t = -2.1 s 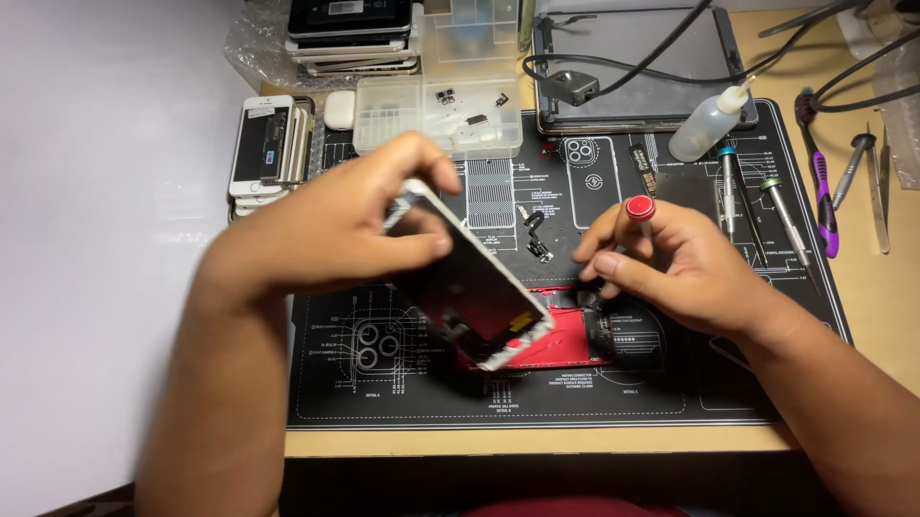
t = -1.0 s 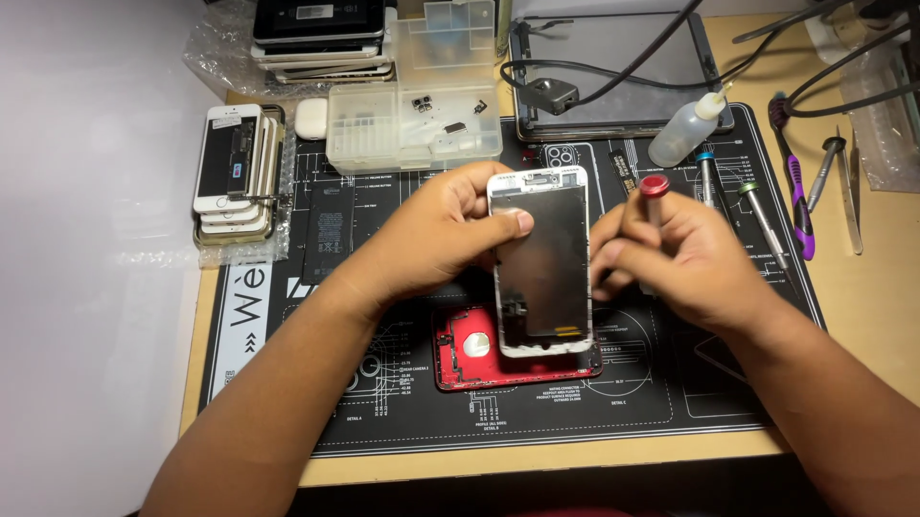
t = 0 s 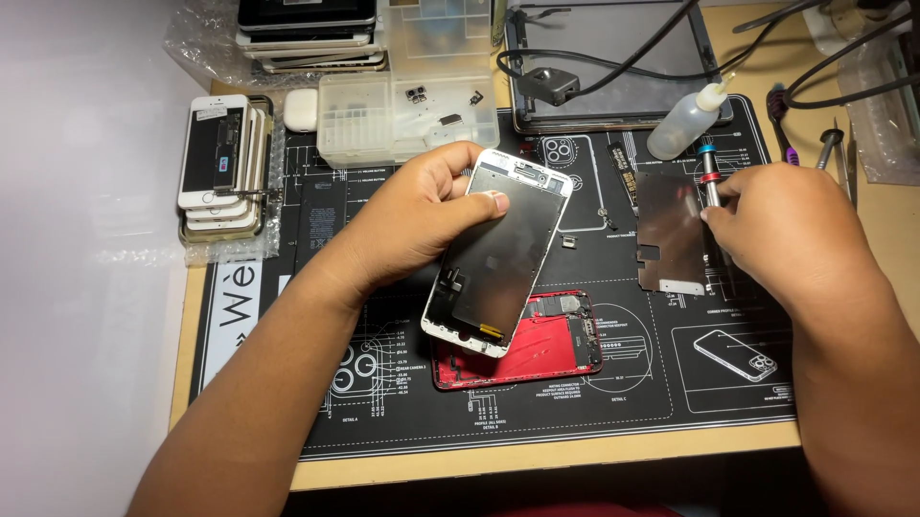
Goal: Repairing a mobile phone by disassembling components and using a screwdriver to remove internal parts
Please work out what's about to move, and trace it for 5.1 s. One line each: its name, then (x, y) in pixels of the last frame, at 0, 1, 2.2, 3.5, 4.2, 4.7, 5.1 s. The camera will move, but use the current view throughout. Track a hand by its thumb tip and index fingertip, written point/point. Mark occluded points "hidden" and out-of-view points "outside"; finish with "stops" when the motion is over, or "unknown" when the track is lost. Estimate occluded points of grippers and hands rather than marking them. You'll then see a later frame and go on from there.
white-framed phone display assembly: (497, 253) (504, 259) (511, 269) (533, 307) (548, 265) (563, 218) (561, 220)
red-capped screwdriver: (717, 227) (717, 198) (731, 228) stops
thin metal display shield plate: (670, 234) (670, 234) (686, 217) (628, 256) (582, 167) (559, 230) (551, 242)
left hand: (502, 200)/(513, 187) (511, 211)/(517, 196) (521, 219)/(539, 219) (576, 261)/(600, 250) (546, 191)/(541, 208) (525, 214)/(509, 238) (523, 222)/(495, 241)
right hand: (727, 217)/(737, 235) (720, 205)/(736, 220) (738, 227)/(760, 243) (622, 273)/(584, 260) (589, 289)/(560, 272) (599, 278)/(562, 201) (611, 264)/(569, 198)

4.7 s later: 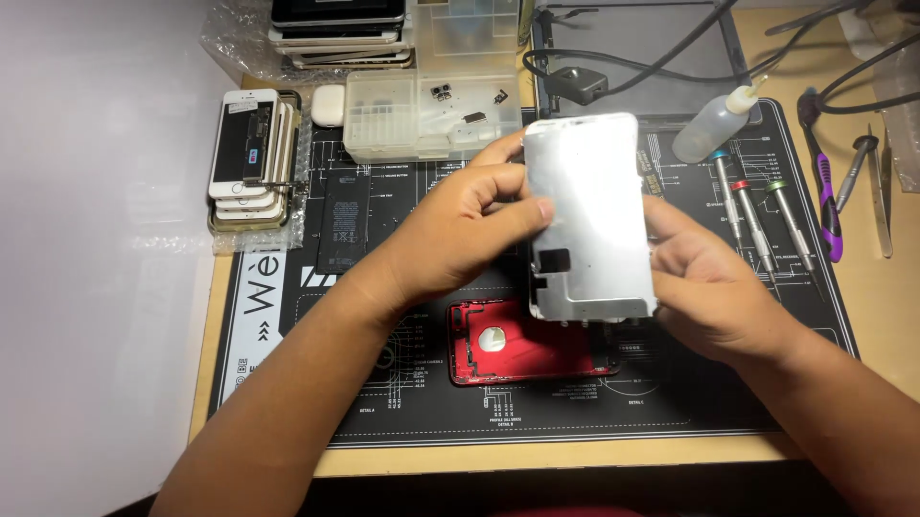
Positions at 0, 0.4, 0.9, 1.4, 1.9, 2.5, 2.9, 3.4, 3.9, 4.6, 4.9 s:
white-framed phone display assembly: (586, 215) (584, 218) (580, 223) (581, 222) (604, 219) (621, 207) (625, 205) (653, 194) (663, 201) (640, 225) (636, 257)
thin metal display shield plate: (589, 223) (583, 232) (579, 231) (588, 221) (609, 222) (622, 215) (623, 212) (647, 200) (657, 199) (634, 225) (633, 258)
left hand: (549, 210)/(531, 234) (546, 218)/(517, 237) (543, 221)/(515, 236) (544, 213)/(534, 213) (567, 215)/(556, 186) (567, 238)/(578, 218) (575, 236)/(565, 237) (606, 249)/(568, 154) (567, 205)/(577, 179) (563, 199)/(576, 189) (575, 221)/(593, 205)
right hand: (621, 277)/(584, 200) (634, 263)/(592, 197) (630, 265)/(591, 200) (635, 263)/(588, 201) (640, 253)/(608, 187) (642, 236)/(629, 176) (640, 230)/(633, 179) (656, 220)/(668, 174) (652, 233)/(636, 187) (698, 213)/(745, 134) (615, 247)/(660, 191)

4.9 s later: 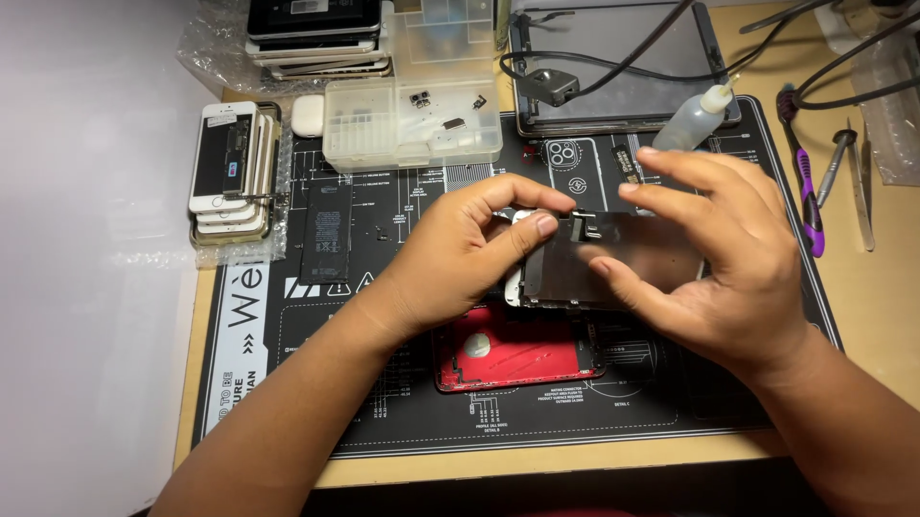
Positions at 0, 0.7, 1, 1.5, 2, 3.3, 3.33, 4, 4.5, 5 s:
white-framed phone display assembly: (611, 260) (607, 274) (607, 277) (607, 276) (602, 252) (607, 234) (607, 235) (604, 248) (609, 252) (564, 176)
thin metal display shield plate: (611, 260) (607, 275) (607, 278) (607, 277) (602, 254) (607, 237) (607, 238) (604, 257) (609, 259) (567, 183)
left hand: (550, 226)/(568, 209) (562, 234)/(578, 222) (563, 243)/(579, 228) (563, 243)/(580, 227) (545, 220)/(559, 198) (533, 235)/(553, 168) (536, 237)/(556, 174) (570, 266)/(591, 233) (574, 267)/(591, 243) (496, 180)/(504, 153)
right hand: (590, 251)/(630, 194) (607, 241)/(608, 234) (616, 245)/(618, 239) (617, 256)/(623, 230) (649, 216)/(640, 203) (638, 212)/(644, 187) (639, 213)/(647, 188) (647, 253)/(660, 238) (645, 258)/(656, 246) (785, 124)/(764, 147)

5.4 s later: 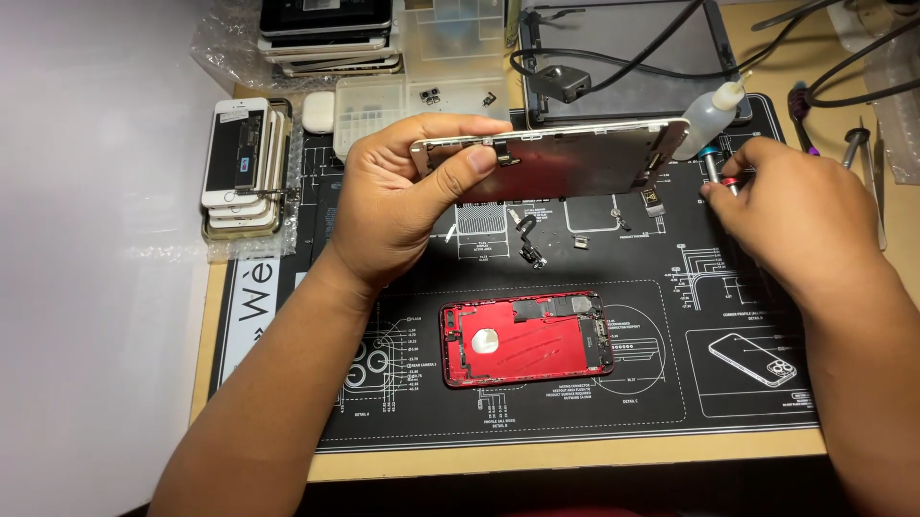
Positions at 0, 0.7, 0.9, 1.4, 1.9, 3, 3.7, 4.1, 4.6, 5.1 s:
white-framed phone display assembly: (551, 162) (538, 153) (535, 153) (508, 128) (444, 85) (420, 78) stops
thin metal display shield plate: (551, 168) (538, 157) (536, 157) (508, 134) (445, 89) (420, 80) stops
blue-capped screwdriver: (713, 171) (716, 165) (730, 165) (693, 187) (564, 218) (520, 241) (515, 242) (508, 242) (507, 239) (500, 253)
left hand: (489, 158)/(501, 130) (477, 147)/(489, 119) (476, 148)/(487, 117) (439, 123)/(447, 91) (372, 83)/(376, 46) (347, 64)/(350, 35) (342, 63)/(342, 38) (343, 66)/(343, 37) (348, 67)/(346, 44) (346, 67)/(343, 59)
right hand: (713, 191)/(733, 185) (722, 171)/(731, 182) (736, 163)/(744, 172) (710, 179)/(713, 195) (610, 228)/(614, 209) (555, 255)/(542, 241) (553, 256)/(537, 242) (550, 254)/(534, 241) (548, 251)/(535, 235) (564, 265)/(550, 254)

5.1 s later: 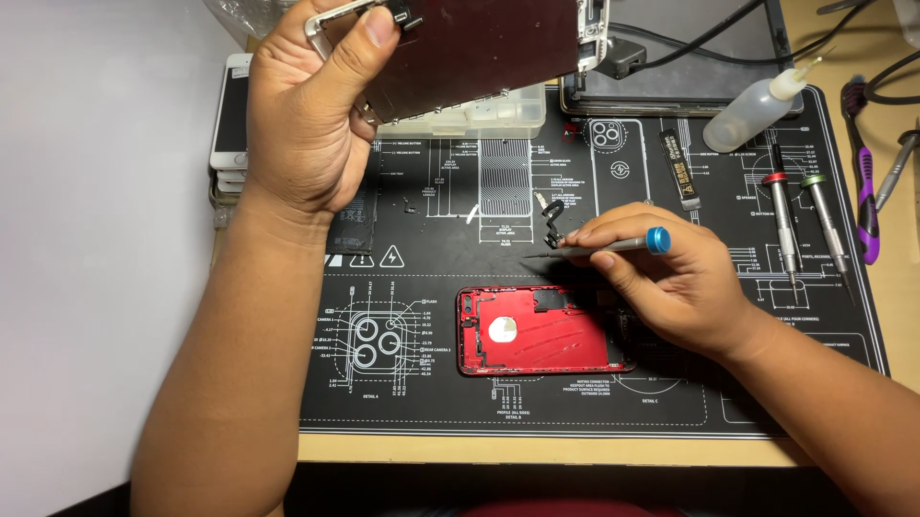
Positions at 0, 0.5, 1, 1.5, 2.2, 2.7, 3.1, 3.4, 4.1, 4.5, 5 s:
white-framed phone display assembly: (463, 43) (466, 47) (466, 49) (464, 51) (468, 54) (470, 57) (470, 58) (471, 57) (531, 227) (591, 307) (602, 315)
thin metal display shield plate: (463, 46) (466, 50) (466, 51) (464, 54) (468, 58) (470, 61) (470, 61) (471, 60) (525, 235) (584, 317) (595, 323)
blue-capped screwdriver: (597, 248) (588, 249) (609, 229) (631, 211) (635, 210) (634, 209) (635, 209) (635, 209) (724, 193) (799, 265) (763, 262)
left hand: (384, 19)/(381, 9) (390, 19)/outside (393, 22)/outside (394, 28)/(393, 3) (398, 29)/(391, 6) (403, 32)/(398, 4) (403, 36)/(398, 8) (403, 34)/(404, 17) (498, 201)/(519, 180) (579, 283)/(602, 277) (594, 297)/(613, 287)
right hand: (599, 258)/(585, 245) (588, 258)/(572, 246) (613, 239)/(595, 227) (623, 213)/(645, 153) (622, 216)/(667, 149) (623, 215)/(668, 145) (624, 215)/(669, 143) (623, 215)/(668, 143) (703, 194)/(810, 128) (781, 271)/(919, 263) (739, 264)/(905, 225)

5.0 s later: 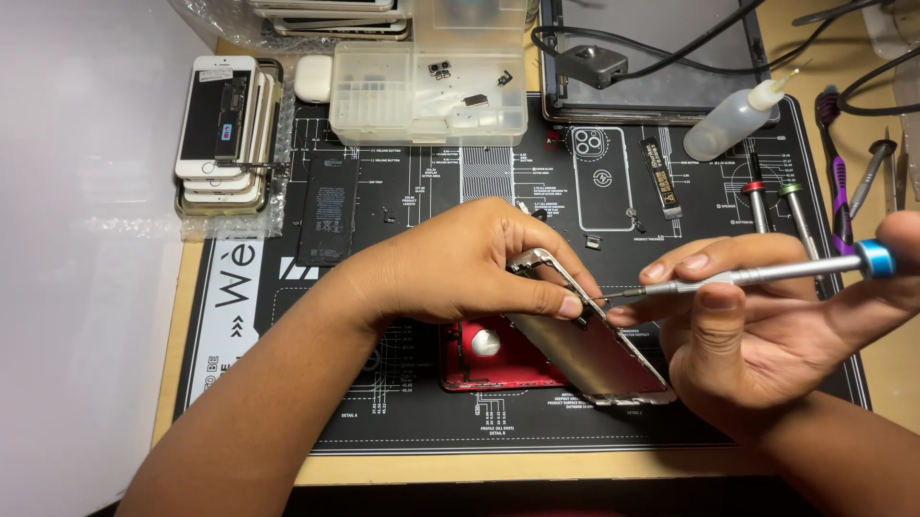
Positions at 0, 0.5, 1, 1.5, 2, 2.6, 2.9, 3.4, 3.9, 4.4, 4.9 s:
white-framed phone display assembly: (586, 332) (579, 331) (581, 330) (582, 333) (583, 333) (584, 334) (584, 334) (550, 293) (465, 103) (429, 64) (440, 65)
thin metal display shield plate: (579, 340) (574, 340) (575, 339) (576, 341) (577, 341) (578, 343) (578, 343) (544, 300) (459, 107) (429, 66) (440, 67)
blue-capped screwdriver: (747, 277) (732, 274) (727, 269) (724, 273) (719, 268) (718, 263) (716, 260) (801, 263) (613, 235) (564, 249) (558, 250)
left hand: (578, 314)/(597, 302) (574, 315)/(591, 303) (575, 313)/(594, 302) (575, 315)/(593, 304) (576, 313)/(594, 302) (576, 313)/(593, 306) (575, 312)/(593, 304) (533, 267)/(554, 248) (383, 64)/(396, 32) (346, 20)/(347, 24) (355, 30)/(364, 15)
right hand: (723, 278)/(889, 243) (704, 274)/(859, 233) (684, 272)/(844, 221) (680, 283)/(841, 225) (694, 278)/(839, 216) (698, 280)/(832, 209) (684, 275)/(825, 206) (773, 268)/outside (599, 236)/(589, 228) (553, 258)/(546, 241) (548, 258)/(537, 242)

